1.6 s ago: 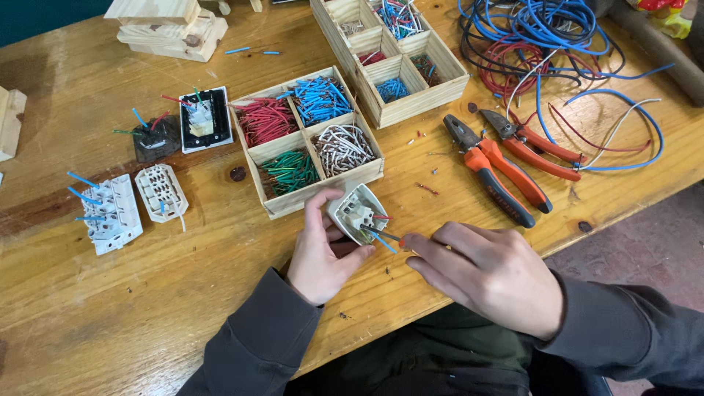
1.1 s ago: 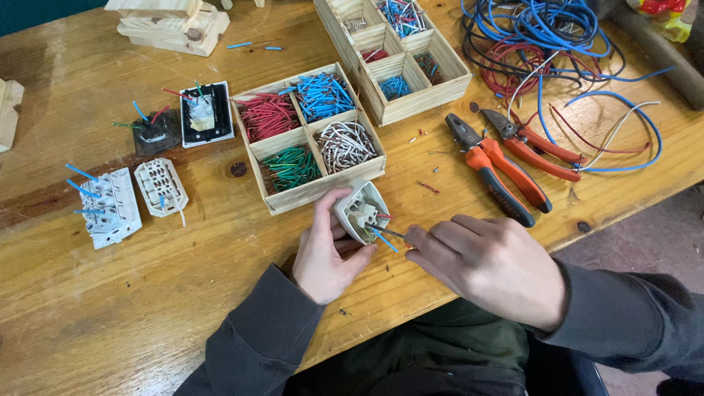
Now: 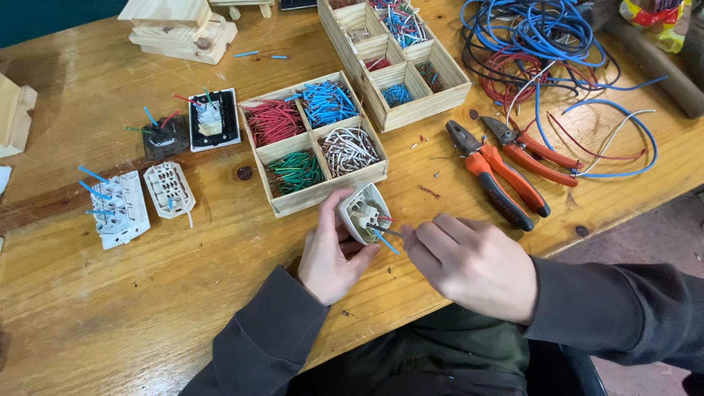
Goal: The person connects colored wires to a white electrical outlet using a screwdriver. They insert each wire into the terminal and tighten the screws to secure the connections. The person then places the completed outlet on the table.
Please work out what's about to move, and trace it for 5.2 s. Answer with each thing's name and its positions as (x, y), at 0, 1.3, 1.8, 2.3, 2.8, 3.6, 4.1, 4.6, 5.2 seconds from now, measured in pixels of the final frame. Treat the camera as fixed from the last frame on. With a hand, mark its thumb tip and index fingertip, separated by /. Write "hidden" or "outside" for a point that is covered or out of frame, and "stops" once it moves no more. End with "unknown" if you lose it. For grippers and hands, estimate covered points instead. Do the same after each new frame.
small orange-handled screwdriver: (400, 234) (406, 234) (397, 233) (403, 232) (400, 230) (399, 232) (418, 240) (422, 240) (415, 239)
right hand: (411, 248)/(408, 233) (400, 249)/(432, 246) (391, 248)/(418, 242) (403, 236)/(417, 227) (402, 231)/(415, 228) (412, 236)/(416, 236) (414, 251)/(419, 247) (408, 248)/(395, 245) (406, 244)/(397, 240)

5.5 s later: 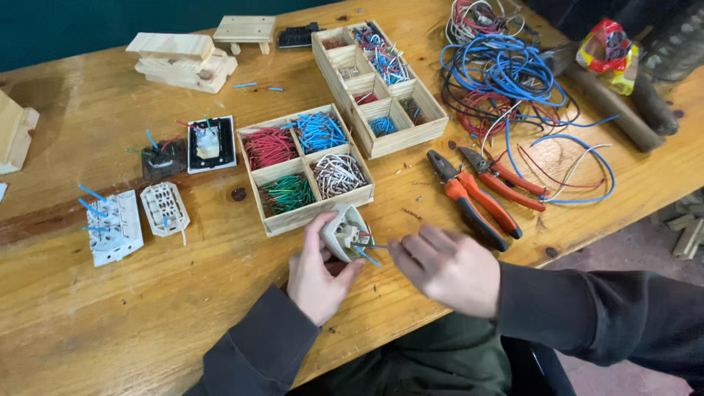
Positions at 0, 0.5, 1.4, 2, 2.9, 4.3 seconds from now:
small orange-handled screwdriver: (387, 249) (401, 258) (407, 251) (398, 249) (405, 187) (417, 197)
left hand: (363, 263)/(335, 214) (365, 267)/(341, 219) (372, 258)/(341, 211) (358, 255)/(328, 211) (352, 249)/(337, 202) (357, 254)/(333, 202)
right hand: (403, 255)/(409, 261) (388, 269)/(389, 250) (394, 266)/(384, 250) (383, 255)/(371, 250) (414, 199)/(408, 189) (358, 258)/(367, 243)

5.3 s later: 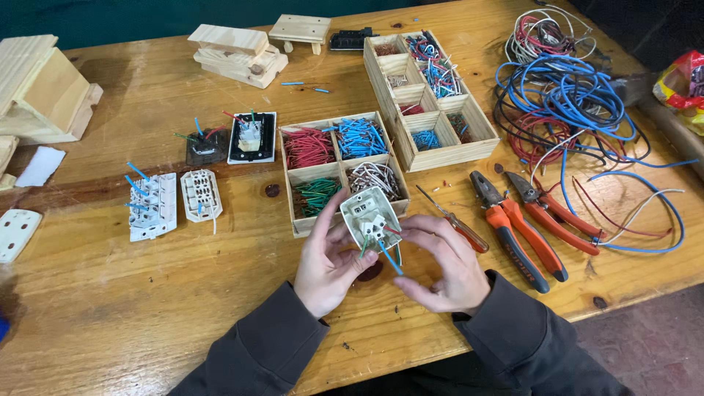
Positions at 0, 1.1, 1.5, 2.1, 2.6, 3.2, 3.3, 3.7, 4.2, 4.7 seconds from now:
white electrical outlet: (371, 221) (367, 226) (365, 232) (378, 248) (389, 270) stops
short green wire: (398, 255) hidden hidden (436, 226) (433, 234) (418, 250) (415, 253) (413, 258) (411, 259) (408, 266)
left hand: (378, 253)/(344, 189) (380, 271)/(345, 199) (370, 254)/(347, 205) (379, 263)/(365, 218) (389, 281)/(383, 239) (396, 282)/(388, 244) (394, 281)/(388, 240) (389, 269)/(387, 269) (390, 270)/(386, 270) (385, 274)/(387, 278)
right hand: (392, 275)/(399, 233) (391, 257)/(395, 250) (398, 249)/(403, 248) (426, 229)/(424, 228) (429, 242)/(425, 238) (415, 256)/(410, 251) (411, 261)/(405, 254) (412, 265)/(406, 260) (411, 265)/(406, 260) (407, 272)/(401, 270)

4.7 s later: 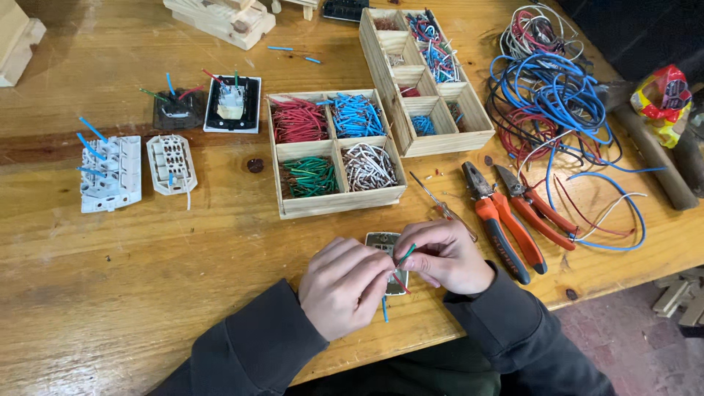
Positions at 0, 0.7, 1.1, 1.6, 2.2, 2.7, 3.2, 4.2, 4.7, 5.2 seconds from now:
short green wire: (405, 255) (402, 246) (402, 242) (397, 240) (382, 232) (388, 238) (389, 236) (390, 238) (379, 236) (386, 237)
left hand: (388, 264)/(388, 267) (384, 256)/(383, 258) (386, 253)/(385, 256) (395, 255)/(404, 241) (376, 235)/(381, 233) (381, 244)/(386, 239) (381, 238)/(380, 234) (384, 237)/(380, 236) (376, 232)/(371, 233) (377, 232)/(376, 230)
right hand: (405, 261)/(397, 258) (400, 257)/(391, 252) (397, 256)/(392, 254) (388, 253)/(389, 249) (394, 246)/(393, 246) (392, 247)/(394, 246) (393, 244)/(392, 248) (393, 247)/(396, 249) (409, 228)/(407, 229) (391, 246)/(390, 237)

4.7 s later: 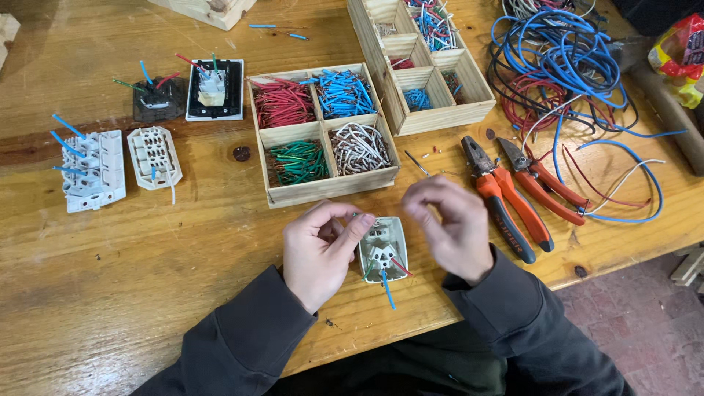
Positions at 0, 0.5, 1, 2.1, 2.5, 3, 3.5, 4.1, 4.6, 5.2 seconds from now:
short green wire: (372, 220) (379, 221) (377, 222) (380, 228) (381, 228) (382, 222) (381, 234) (386, 233) (371, 246) (388, 238)
left hand: (368, 216)/(363, 217) (369, 216)/(368, 214) (378, 223)/(377, 216) (371, 219)/(365, 242) (371, 218)/(362, 253) (368, 221)/(373, 223) (372, 223)/(369, 242) (375, 225)/(375, 234) (363, 217)/(366, 242) (383, 233)/(384, 232)
right hand: (401, 210)/(400, 212) (383, 230)/(381, 221) (390, 225)/(389, 227) (388, 228)/(388, 230) (388, 227)/(390, 229) (389, 226)/(390, 222) (387, 232)/(388, 235) (390, 232)/(392, 234) (378, 255)/(381, 257) (393, 242)/(395, 245)

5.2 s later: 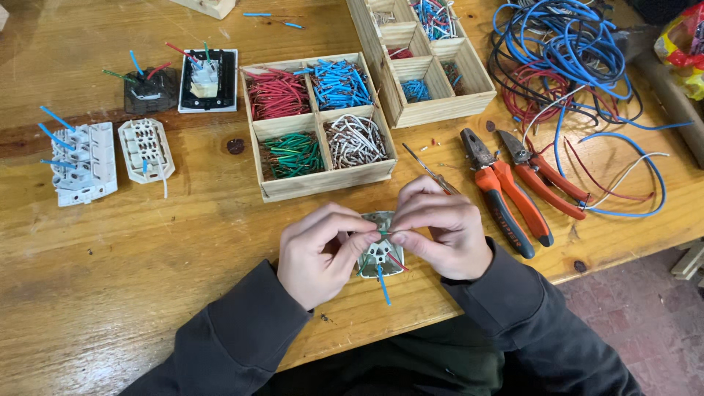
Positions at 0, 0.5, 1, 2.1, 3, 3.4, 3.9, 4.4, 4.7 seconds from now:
short green wire: (384, 233) (385, 231) (378, 220) (371, 224) (376, 216) (376, 216) (364, 221) (365, 225) (360, 225)
left hand: (379, 229)/(380, 228) (375, 230)/(376, 239) (368, 221)/(371, 241) (359, 220)/(364, 220) (374, 288)/(368, 210) (379, 285)/(368, 212) (381, 281)/(366, 207) stops
right hand: (389, 238)/(390, 241) (387, 226)/(388, 231) (385, 224)/(384, 223) (377, 229)/(364, 209) (372, 227)/(371, 210) (372, 224)/(372, 210) (368, 223)/(366, 217) (370, 226)/(369, 230) (365, 223)/(365, 223)

